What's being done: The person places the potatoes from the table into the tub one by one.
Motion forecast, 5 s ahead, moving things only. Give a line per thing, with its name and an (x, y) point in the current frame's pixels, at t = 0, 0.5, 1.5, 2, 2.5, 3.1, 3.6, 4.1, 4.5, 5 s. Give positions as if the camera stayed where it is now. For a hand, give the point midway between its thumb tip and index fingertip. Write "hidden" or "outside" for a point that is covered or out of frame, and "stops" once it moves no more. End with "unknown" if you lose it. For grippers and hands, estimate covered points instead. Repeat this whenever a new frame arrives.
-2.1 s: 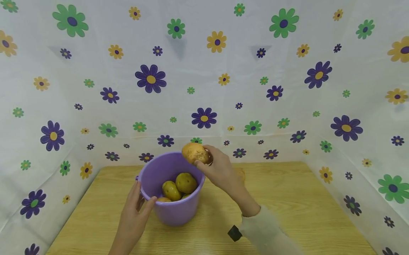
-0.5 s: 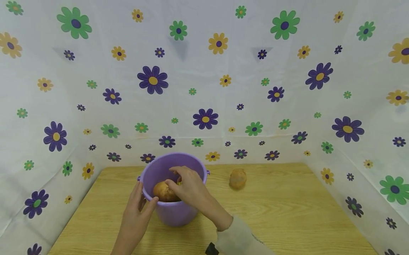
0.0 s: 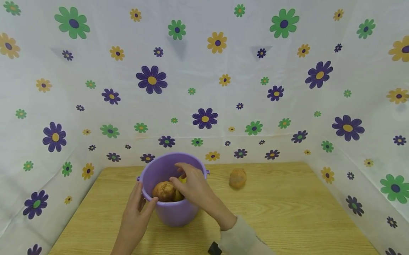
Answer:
right hand: (175, 170) (187, 165) (213, 159) (231, 158) (246, 158) (250, 162) (248, 167) (245, 175) (241, 181) (241, 178)

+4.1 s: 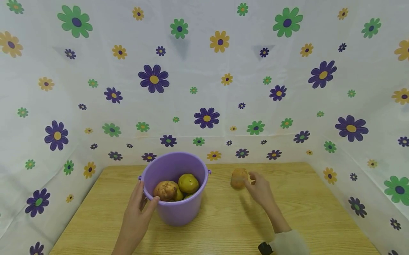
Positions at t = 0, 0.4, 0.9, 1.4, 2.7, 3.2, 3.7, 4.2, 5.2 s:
smooth golden potato: (239, 178) (239, 178) (239, 177) (239, 176) (239, 175) (240, 173) (241, 166) (243, 156) (246, 146)
right hand: (246, 175) (243, 182) (243, 178) (244, 176) (243, 176) (244, 173) (245, 166) (247, 157) (249, 148)

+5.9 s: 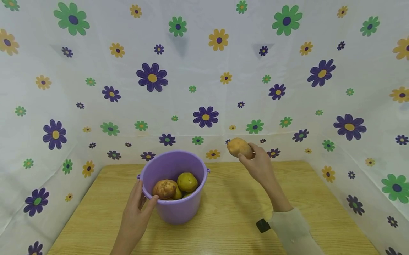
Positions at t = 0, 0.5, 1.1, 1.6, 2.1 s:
smooth golden potato: (240, 148) (225, 149) (202, 151) (183, 156) (179, 158)
right hand: (243, 149) (230, 149) (207, 152) (189, 156) (185, 158)

